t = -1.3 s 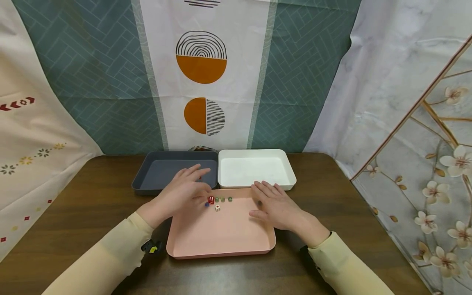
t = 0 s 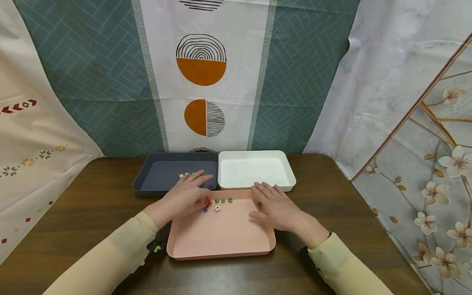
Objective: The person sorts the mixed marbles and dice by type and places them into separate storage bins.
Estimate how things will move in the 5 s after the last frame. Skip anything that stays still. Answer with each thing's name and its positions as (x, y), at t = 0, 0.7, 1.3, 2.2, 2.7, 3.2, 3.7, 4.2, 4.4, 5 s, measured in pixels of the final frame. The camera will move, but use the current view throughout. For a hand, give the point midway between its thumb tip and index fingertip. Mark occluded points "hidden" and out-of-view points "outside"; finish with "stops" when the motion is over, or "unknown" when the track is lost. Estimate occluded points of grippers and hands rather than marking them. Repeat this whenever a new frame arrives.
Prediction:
red die: (207, 202) (208, 202) (197, 193) (172, 174) stops
left hand: (205, 203) (205, 204) (192, 196) (168, 176) (167, 176) (168, 177) (168, 177) (169, 175) (169, 174) (176, 176)

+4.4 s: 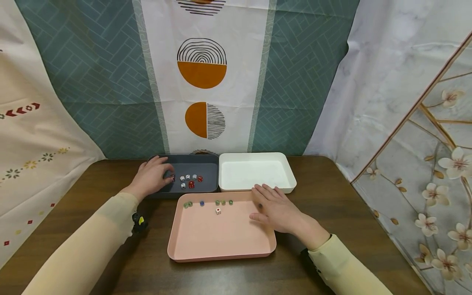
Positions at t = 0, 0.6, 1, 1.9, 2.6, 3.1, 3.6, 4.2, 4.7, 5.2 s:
white die: (218, 211) (218, 211) (218, 211) (218, 211) (218, 211) (218, 211) (218, 213) (204, 200) (191, 191) (179, 185)
left hand: (170, 176) (177, 178) (187, 181) (206, 203) (217, 211) (215, 213) (214, 215) (201, 204) (187, 196) (175, 188)

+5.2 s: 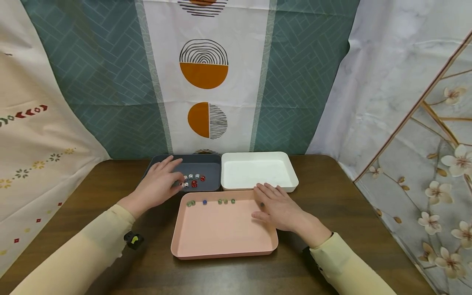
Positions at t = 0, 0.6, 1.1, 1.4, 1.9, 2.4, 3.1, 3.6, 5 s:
left hand: (178, 187) (172, 184) (173, 184) (172, 186) (173, 186) (174, 186) (174, 175) (181, 186) (189, 202)

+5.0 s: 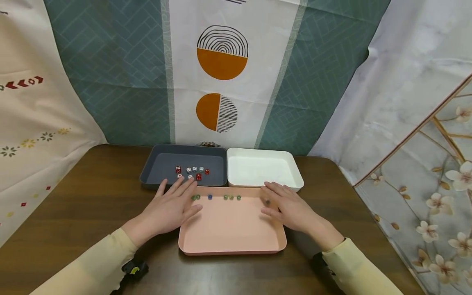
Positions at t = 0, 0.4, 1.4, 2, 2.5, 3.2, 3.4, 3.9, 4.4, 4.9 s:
blue-green glass marble: (268, 202) (268, 202) (268, 202) (266, 203) (266, 199) (265, 193) (264, 189) (264, 175) (257, 170) (251, 167)
right hand: (260, 200) (261, 200) (265, 203) (265, 202) (269, 200) (265, 196) (264, 191) (263, 177) (254, 171) (248, 168)

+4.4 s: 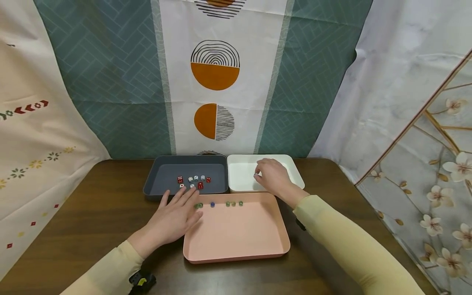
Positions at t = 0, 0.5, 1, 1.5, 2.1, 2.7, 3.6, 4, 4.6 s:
blue-green glass marble: (255, 175) (249, 172) (244, 170) (242, 168) (241, 167) (249, 169) stops
right hand: (254, 176) (248, 173) (246, 173) (245, 172) (245, 172) (244, 169) (249, 180) (247, 196) (242, 206)

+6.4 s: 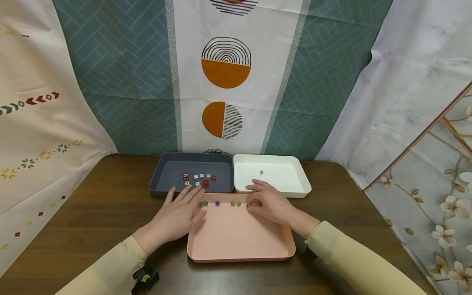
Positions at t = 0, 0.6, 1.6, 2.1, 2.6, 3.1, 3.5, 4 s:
green glass marble: (249, 205) (249, 195) (250, 174) (250, 169) (252, 169) (254, 172) (253, 172) hidden
right hand: (246, 208) (248, 199) (248, 176) stops

